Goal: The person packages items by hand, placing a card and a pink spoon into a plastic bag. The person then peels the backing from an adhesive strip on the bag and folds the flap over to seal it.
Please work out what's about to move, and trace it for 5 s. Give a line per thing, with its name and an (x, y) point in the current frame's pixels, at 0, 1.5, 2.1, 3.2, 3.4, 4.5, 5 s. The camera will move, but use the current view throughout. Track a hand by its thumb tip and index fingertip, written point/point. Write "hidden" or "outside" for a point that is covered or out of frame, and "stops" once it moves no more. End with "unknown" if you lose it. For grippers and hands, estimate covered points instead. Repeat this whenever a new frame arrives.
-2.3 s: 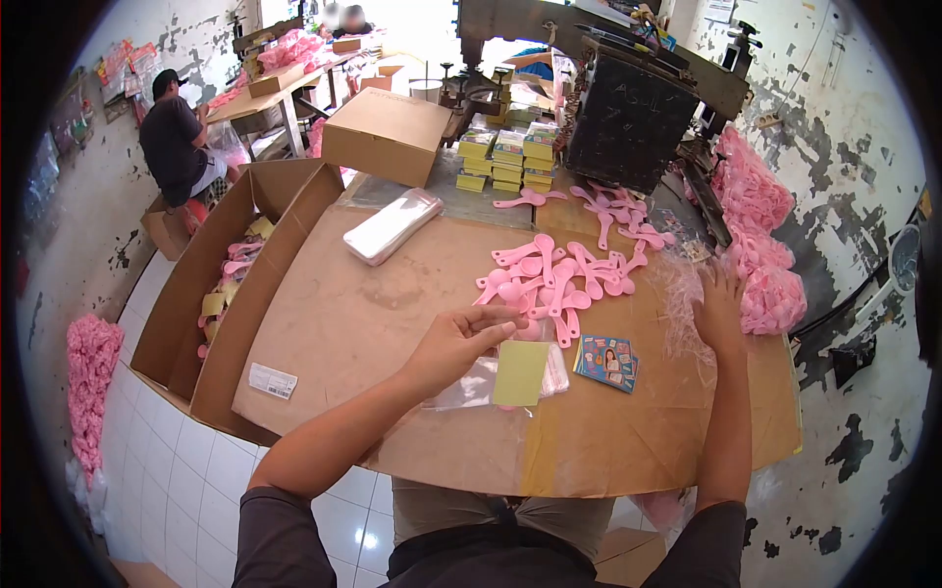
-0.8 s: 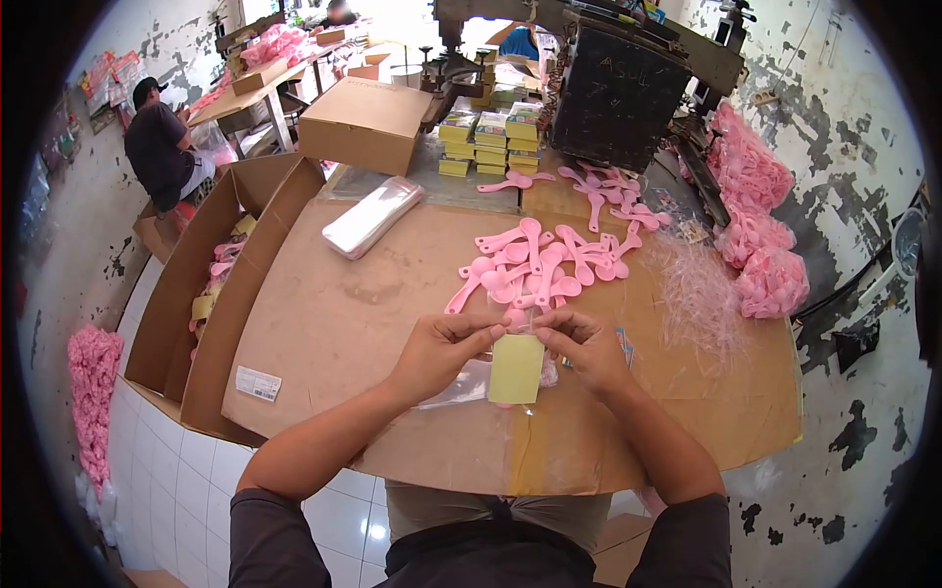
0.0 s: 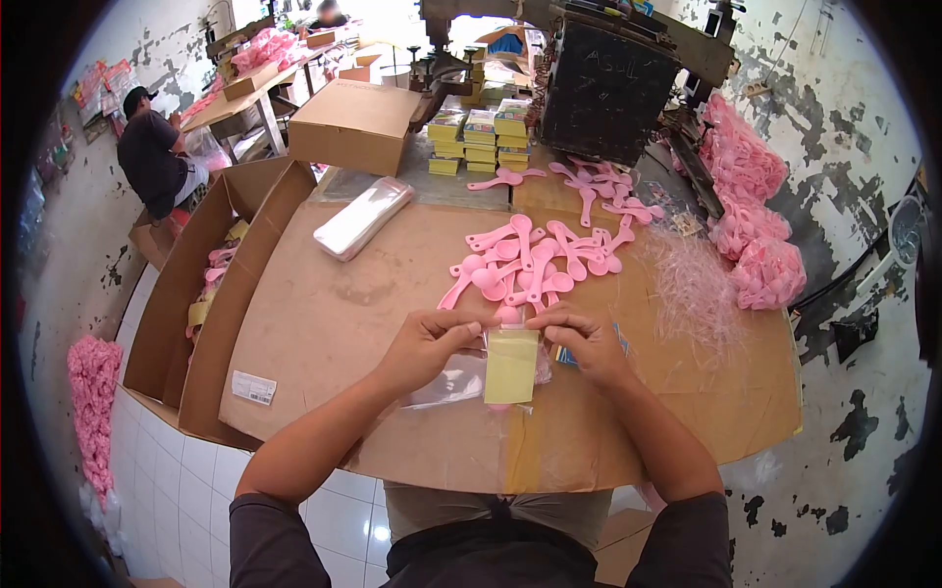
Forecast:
clear bag packed with card and spoon: (509, 367) (511, 342) hidden hidden hidden hidden hidden
clear plastic bag: hidden hidden (471, 368) (475, 370) (466, 370) (453, 359) (466, 366)
blue picture card with yellow back: (620, 341) (620, 341) (591, 350) (532, 362) (526, 366) (527, 356) (542, 326)
left hand: (481, 326)/(497, 320) (487, 341)/(492, 333) (408, 260)/(404, 236) (480, 343)/(477, 333) (472, 335)/(468, 328) (464, 307)/(472, 290) (484, 329)/(486, 305)
right hand: (545, 331)/(532, 326) (541, 336)/(528, 312) (592, 327)/(594, 302) (546, 362)/(541, 348) (537, 368)/(530, 350) (541, 357)/(526, 336) (554, 326)/(554, 299)

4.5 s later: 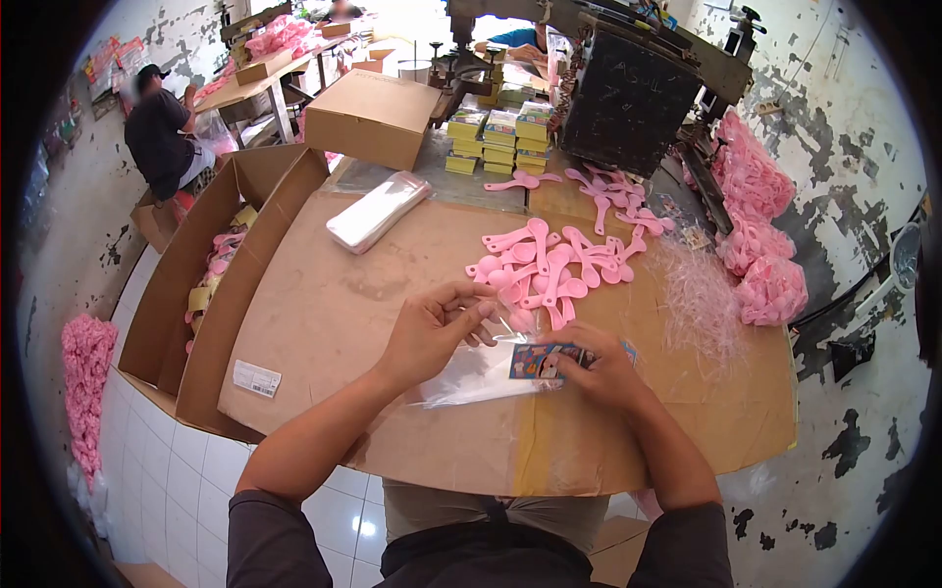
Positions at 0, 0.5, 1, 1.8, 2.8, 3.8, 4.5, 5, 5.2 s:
clear plastic bag: (474, 360) (484, 367) (488, 378) (478, 362) (479, 361) (482, 369) (478, 373) (507, 352) (497, 363)
blue picture card with yellow back: (546, 360) (564, 331) (532, 351) (490, 351) (488, 351) (496, 360) (489, 365) (509, 354) (499, 367)
pink plastic spoon: hidden hidden hidden hidden (555, 278) (536, 295) (485, 376) hidden hidden
left hand: (486, 308)/(494, 291) (504, 331)/(506, 307) (510, 347)/(516, 323) (498, 324)/(502, 301) (495, 319)/(505, 303) (505, 334)/(517, 316) (503, 334)/(515, 316) (512, 354)/(526, 312) (506, 337)/(520, 310)
right hand: (556, 362)/(543, 340) (573, 331)/(573, 305) (549, 341)/(547, 315) (564, 296)/(545, 285) (552, 282)/(543, 255) (546, 278)/(560, 233) (528, 331)/(513, 322) (541, 316)/(529, 295) (532, 316)/(523, 294)

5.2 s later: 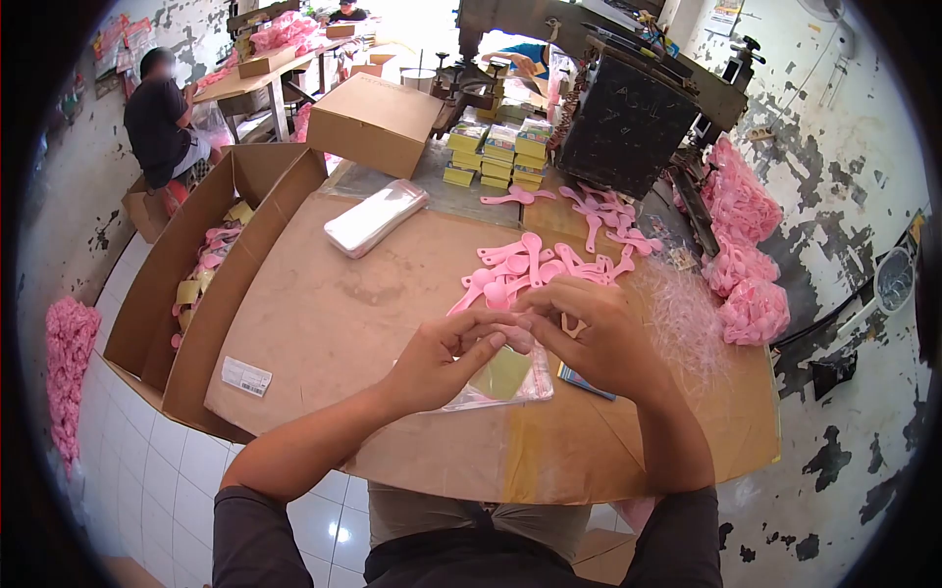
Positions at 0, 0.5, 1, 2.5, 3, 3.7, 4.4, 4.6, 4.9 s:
clear plastic bag: (497, 370) (484, 382) (490, 360) (502, 357) (505, 364) (506, 362) (500, 333) (365, 232) hidden
blue picture card with yellow back: (500, 373) (485, 382) (490, 365) (502, 357) (505, 363) (506, 360) (501, 330) (361, 224) hidden
left hand: (504, 346)/(518, 321) (492, 346)/(495, 310) (492, 324)/(496, 295) (489, 324)/(499, 314) (485, 331)/(498, 319) (489, 332)/(498, 322) (483, 327)/(487, 311) (325, 230)/(337, 220) (386, 274)/(383, 249)
right hand: (532, 327)/(524, 305) (507, 322)/(508, 301) (707, 294)/(702, 287) (531, 329)/(523, 319) (543, 329)/(529, 325) (534, 338)/(523, 318) (536, 335)/(526, 309) (582, 341)/(579, 315) (597, 365)/(600, 339)

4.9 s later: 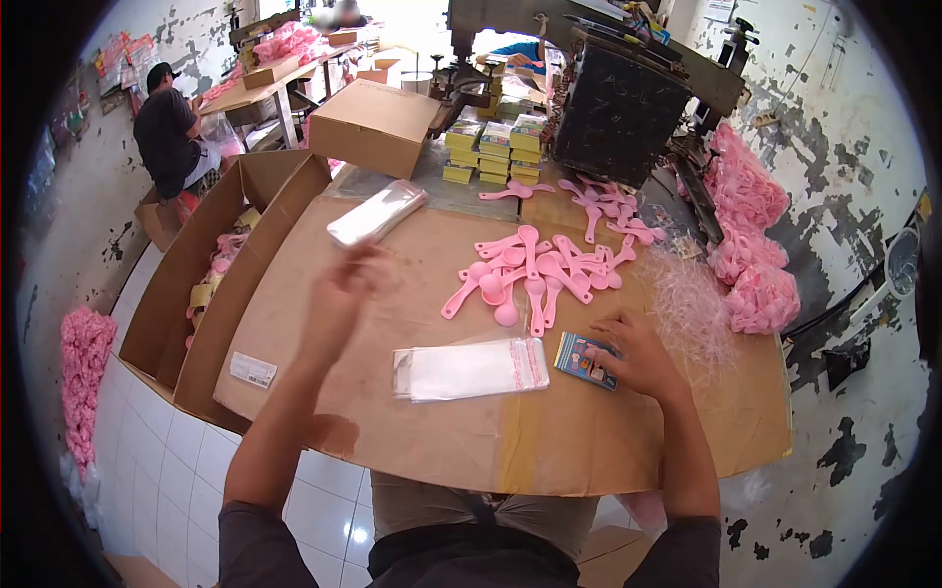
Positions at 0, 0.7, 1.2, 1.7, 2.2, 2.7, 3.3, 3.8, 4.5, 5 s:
clear plastic bag: (471, 369) (483, 367) (458, 362) (462, 359) (464, 366) (471, 370) (472, 373) (476, 366) (465, 348) (466, 354)
blue picture card with yellow back: (589, 360) (588, 353) (527, 354) (541, 320) (536, 335) (512, 351) (485, 360) (485, 360) (476, 337) (475, 342)
pink plastic spoon: (564, 278) (564, 278) (564, 278) (564, 278) (564, 278) (564, 278) (564, 278) (564, 278) (542, 295) (525, 303)
left hand: (378, 267)/(377, 244) (494, 345)/(487, 331) (489, 317)/(484, 295) (495, 331)/(492, 304) (501, 345)/(503, 315) (503, 357)/(510, 321) (500, 330)/(496, 307) (498, 336)/(504, 321) (488, 314)/(491, 295) (491, 321)/(497, 303)
right hand: (593, 354)/(597, 328) (587, 343)/(592, 330) (536, 362)/(522, 347) (553, 327)/(554, 299) (548, 337)/(543, 313) (529, 343)/(526, 316) (512, 360)/(511, 331) (553, 336)/(547, 316) (583, 293)/(572, 282) (561, 286)/(555, 280)

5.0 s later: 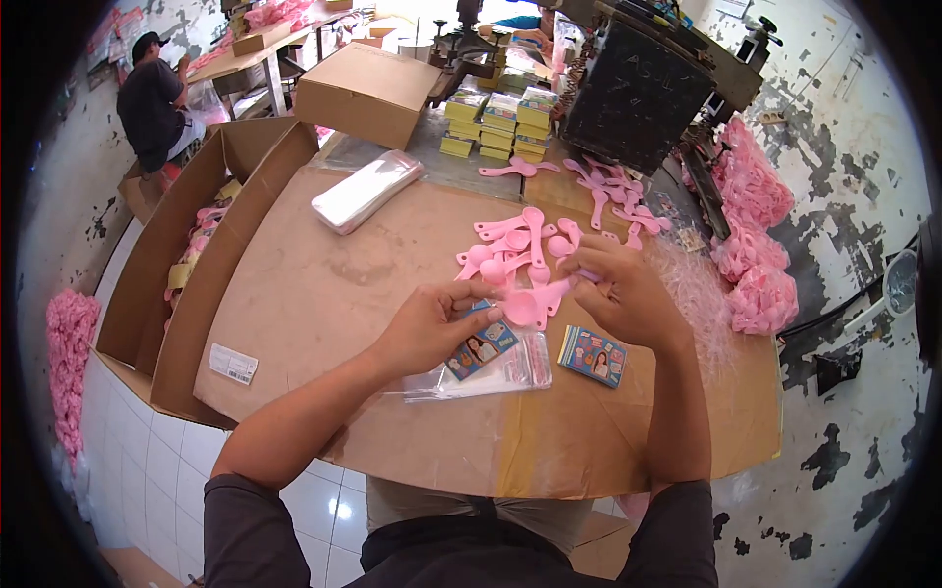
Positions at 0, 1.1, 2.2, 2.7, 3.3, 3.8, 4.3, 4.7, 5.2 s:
clear plastic bag: (468, 354) (475, 367) (497, 370) (491, 382) (487, 365) (500, 361) (512, 351) stops
blue picture card with yellow back: (480, 343) (481, 372) (497, 376) (491, 385) (486, 371) (499, 367) (512, 356) stops
pink plastic spoon: (537, 300) (484, 360) hidden hidden hidden hidden hidden hidden hidden
left hand: (497, 318)/(503, 296) (505, 327)/(521, 313) (506, 331)/(517, 302) (501, 344)/(512, 292) (491, 319)/(501, 285) (497, 310)/(499, 279) (497, 314)/(503, 298) (497, 313)/(503, 297) (492, 323)/(503, 309)
right hand: (579, 284)/(572, 276) (586, 308)/(499, 264) (549, 288)/(552, 276) (520, 318)/(522, 291) (747, 264)/(740, 261) (591, 311)/(590, 279) (536, 324)/(524, 305) (538, 316)/(531, 307) (549, 318)/(536, 311)

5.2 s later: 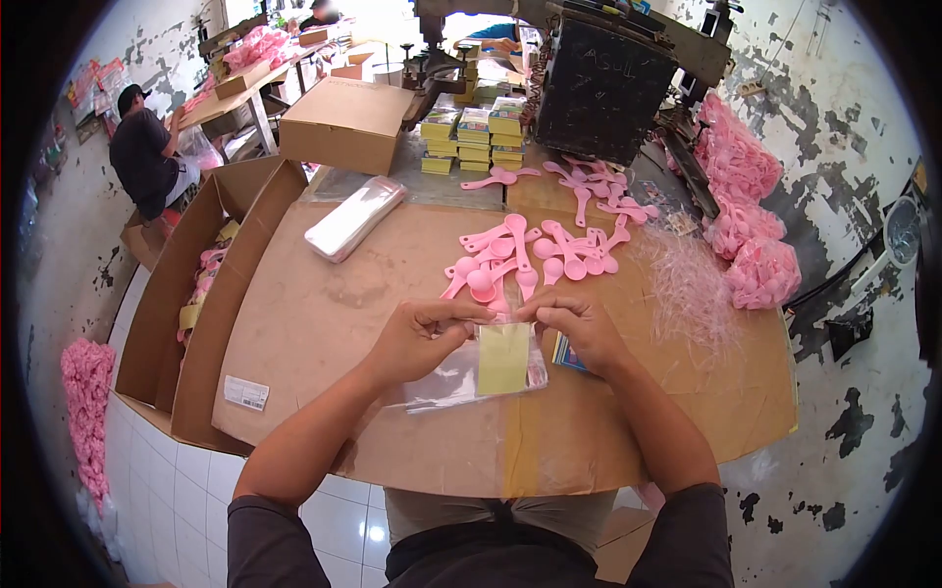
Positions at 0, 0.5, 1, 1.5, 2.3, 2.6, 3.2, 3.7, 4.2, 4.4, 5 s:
clear plastic bag: (503, 360) (501, 362) (503, 361) (501, 357) (502, 330) (321, 174) hidden hidden hidden hidden hidden
blue picture card with yellow back: (503, 359) (501, 362) (503, 361) (501, 357) (502, 331) (315, 173) hidden hidden hidden hidden hidden
clear plastic bag: hidden hidden hidden hidden (462, 379) (462, 379) (464, 377) (463, 372) (452, 362) stops
blue picture card with yellow back: (583, 356) (583, 356) (583, 356) (583, 356) (583, 356) (583, 356) (588, 352) (590, 346) (536, 334) (537, 328) (543, 313)
left hand: (477, 330)/(487, 315) (482, 332)/(490, 314) (482, 333)/(489, 315) (478, 328)/(486, 311) (480, 326)/(487, 308) (288, 202)/(296, 186) (472, 359)/(464, 327) (469, 350)/(464, 337) (469, 330)/(465, 329) (470, 328)/(469, 323) (482, 329)/(478, 309)
right hand: (533, 319)/(520, 313) (527, 327)/(517, 317) (529, 324)/(518, 318) (517, 348)/(516, 320) (532, 326)/(531, 286) (556, 295)/(553, 267) (594, 358)/(594, 330) (596, 336)/(598, 316) (546, 350)/(541, 330) (551, 340)/(547, 312) (557, 324)/(560, 288)

